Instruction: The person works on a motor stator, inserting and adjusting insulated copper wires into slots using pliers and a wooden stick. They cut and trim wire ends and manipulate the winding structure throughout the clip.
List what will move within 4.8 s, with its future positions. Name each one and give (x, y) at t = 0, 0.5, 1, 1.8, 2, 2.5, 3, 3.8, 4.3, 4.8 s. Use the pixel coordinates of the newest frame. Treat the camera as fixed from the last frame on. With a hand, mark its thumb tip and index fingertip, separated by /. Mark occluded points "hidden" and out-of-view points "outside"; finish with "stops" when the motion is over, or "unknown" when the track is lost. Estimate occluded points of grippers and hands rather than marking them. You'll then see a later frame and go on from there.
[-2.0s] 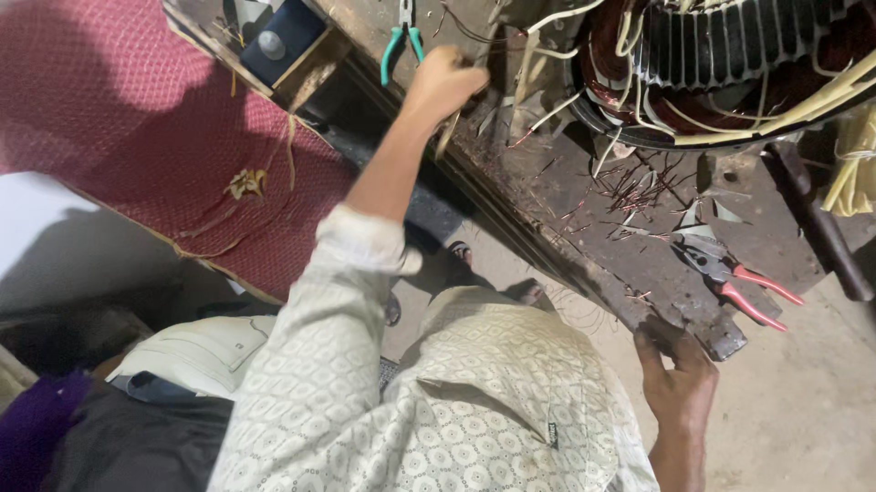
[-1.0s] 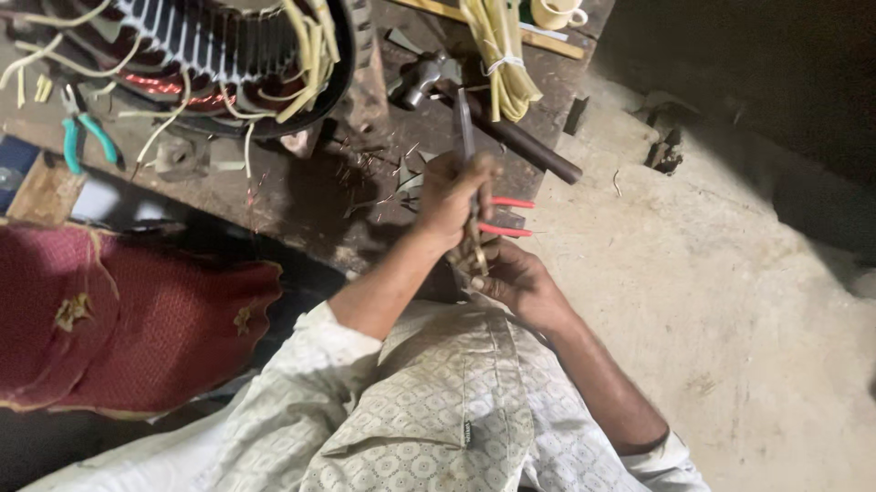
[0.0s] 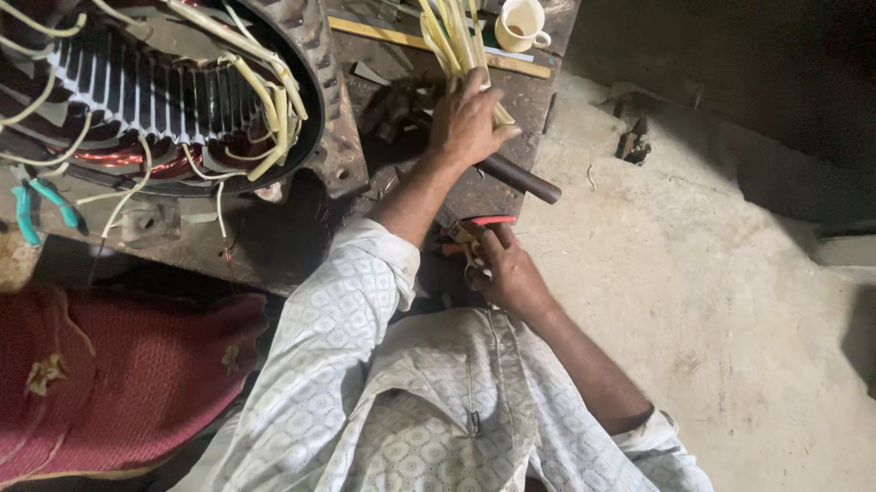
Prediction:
tied bundle of yellow sleeves: (458, 48) (457, 75) (461, 96) (463, 114) (456, 126) (454, 143) (474, 179) (452, 203) (444, 187) hidden
long yellow insulation sleeve: hidden hidden hidden hidden hidden hidden hidden (418, 216) (428, 233) (379, 171)
left hand: (535, 120)/(509, 67) (474, 119)/(453, 59) (482, 173)/(461, 139) (476, 152)/(453, 138) (466, 159)/(453, 154) (464, 178)/(455, 178) (378, 193)/(381, 192) (406, 247)/(410, 247) (412, 294)/(422, 298) (329, 272)/(327, 265)
right hand: (475, 272)/(475, 235) (485, 138)/(502, 106) (458, 153)/(471, 100) (461, 193)/(487, 145) (469, 201)/(492, 162) (472, 217)/(501, 170) (510, 200)/(528, 164) (474, 126)/(478, 110) (473, 102)/(470, 96) unknown

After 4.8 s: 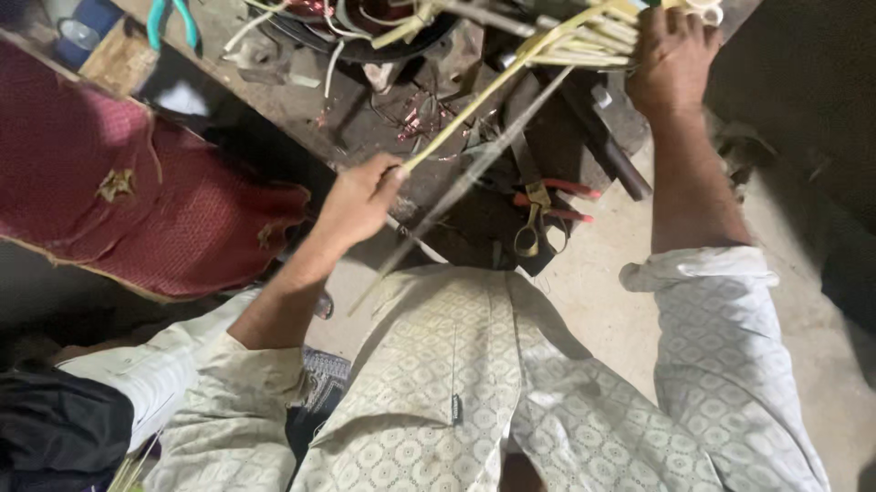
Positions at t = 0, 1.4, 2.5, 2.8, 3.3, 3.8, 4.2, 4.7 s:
brass-handled scissors: (534, 191) (534, 191) (522, 179) (529, 183) (537, 177) (565, 227) (536, 239) (452, 234)
long yellow insulation sleeve: (486, 96) (385, 126) (378, 167) (424, 151) (295, 262) (344, 240) (496, 111) (433, 143)
left hand: (400, 177)/(400, 171) (342, 239)/(355, 227) (340, 251)/(333, 246) (357, 228)/(349, 220) (281, 366)/(272, 359) (386, 326)/(387, 318) (462, 187)/(448, 186) (419, 190)/(428, 199)

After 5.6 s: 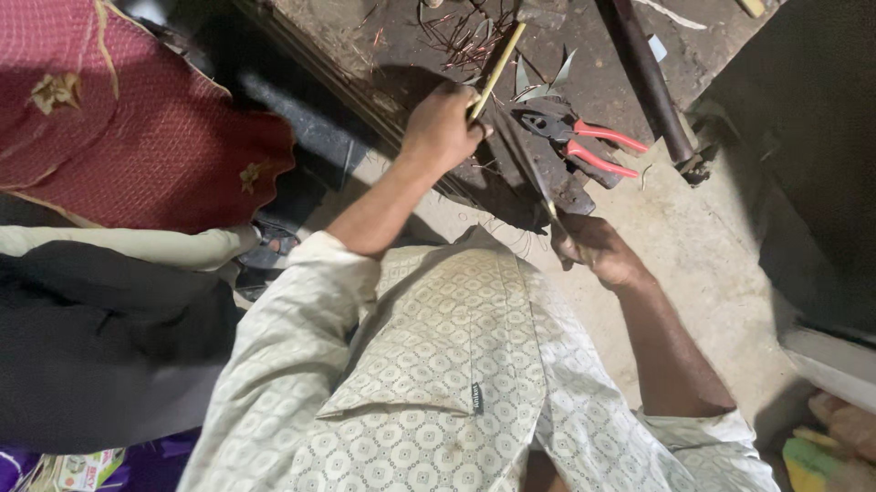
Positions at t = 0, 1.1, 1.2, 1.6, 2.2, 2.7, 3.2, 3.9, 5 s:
brass-handled scissors: (541, 191) (523, 190) (546, 192) (562, 178) (537, 170) (524, 172) (530, 165) (555, 148) (596, 47)
long yellow insulation sleeve: (498, 68) (549, 48) (549, 48) (550, 37) (531, 52) (538, 58) (562, 64) outside outside
left hand: (486, 119)/(471, 96) (465, 99)/(460, 103) (491, 109)/(482, 103) (510, 114)/(501, 103) (468, 127)/(474, 134) (484, 120)/(480, 132) (492, 116)/(491, 125) (505, 72)/(512, 84) (425, 49)/(437, 49)
right hand: (553, 240)/(554, 246) (542, 240)/(545, 246) (564, 240)/(557, 245) (584, 227)/(570, 233) (551, 208)/(548, 213) (530, 218)/(534, 216) (533, 213)/(532, 209) (550, 201)/(558, 200) (428, 95)/(430, 82)

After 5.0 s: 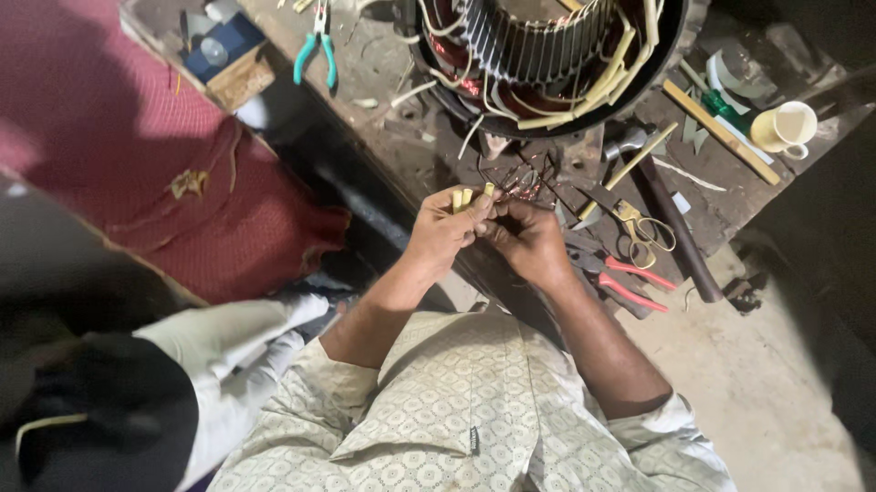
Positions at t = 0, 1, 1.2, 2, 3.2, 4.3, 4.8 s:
short yellow sleeve piece: (489, 191) (540, 177) (545, 181) (547, 178) (712, 212) (698, 124) (677, 128)
short yellow sleeve piece: (467, 198) (447, 122) (446, 115) hidden hidden (570, 30) (568, 37)
short yellow sleeve piece: (456, 201) (434, 124) (432, 119) (422, 99) (450, 21) (553, 27) (552, 35)
left hand: (484, 198)/(494, 197) (435, 84)/(477, 103) (428, 68)/(472, 109) (440, 83)/(473, 90) (486, 53)/(490, 70) (604, 32)/(619, 23) (600, 39)/(619, 20)
right hand: (482, 230)/(485, 220) (525, 181)/(534, 172) (532, 184)/(536, 172) (532, 179)/(537, 163) (701, 205)/(708, 192) (686, 135)/(701, 129) (678, 142)/(684, 136)

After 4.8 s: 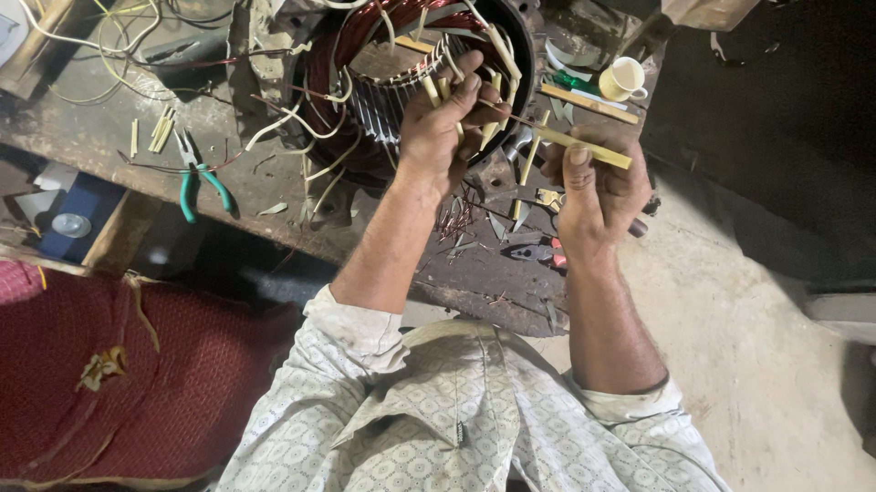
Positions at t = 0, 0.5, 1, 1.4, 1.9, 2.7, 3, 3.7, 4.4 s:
short yellow sleeve piece: (584, 148) (535, 127) (498, 86) (482, 63) (469, 65) stops
short yellow sleeve piece: (445, 89) hidden hidden hidden hidden (516, 137) (510, 177) (483, 170) (470, 120)
short yellow sleeve piece: (431, 92) (434, 87) (432, 65) hidden hidden hidden (391, 86) (403, 96) (392, 79)
left hand: (473, 83)/(479, 61) (472, 78)/(481, 62) (463, 48)/(472, 72) (437, 51)/(457, 58) (428, 102)/(474, 90) (441, 35)/(462, 56) (434, 82)/(441, 88) (445, 91)/(453, 97) (414, 60)/(437, 67)
right hand: (582, 149)/(580, 139) (532, 125)/(533, 117) (488, 90)/(492, 85) (471, 55)/(474, 41) (449, 139)/(449, 121) (520, 140)/(527, 125) (523, 181)/(529, 162) (497, 176)/(500, 160) (473, 107)/(484, 111)

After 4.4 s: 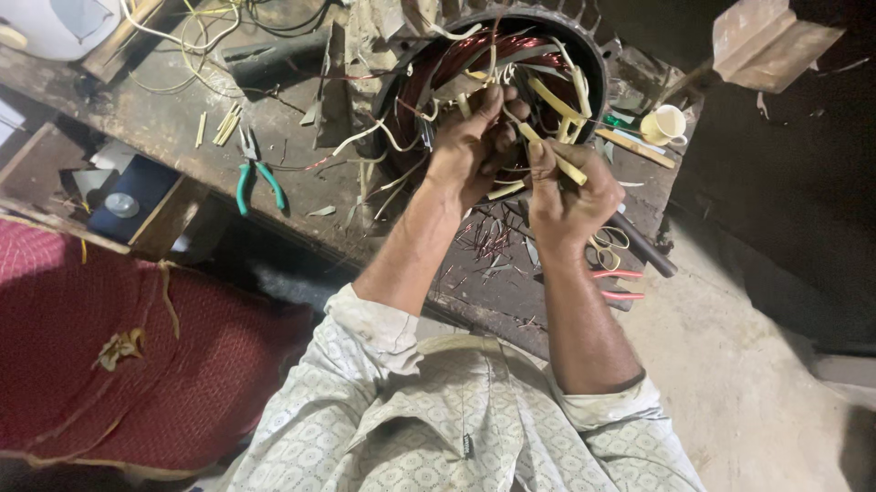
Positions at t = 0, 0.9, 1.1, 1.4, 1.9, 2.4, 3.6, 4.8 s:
short yellow sleeve piece: (552, 153) (509, 108) (499, 103) (494, 91) stops
short yellow sleeve piece: (464, 105) (467, 150) (468, 159) (488, 177) (523, 207) (535, 221) (501, 202) (481, 151)
left hand: (489, 91)/(507, 100) (457, 102)/(479, 93) (448, 111)/(464, 99) (468, 114)/(495, 105) (508, 92)/(477, 74) (447, 136)/(458, 122) (452, 140)/(485, 139) (431, 131)/(459, 120)
right hand: (542, 140)/(549, 145) (499, 98)/(507, 86) (494, 96)/(513, 81) (475, 168)/(480, 158) (500, 209)/(499, 199) (513, 208)/(520, 197) (484, 193)/(499, 191) (462, 122)/(472, 124)

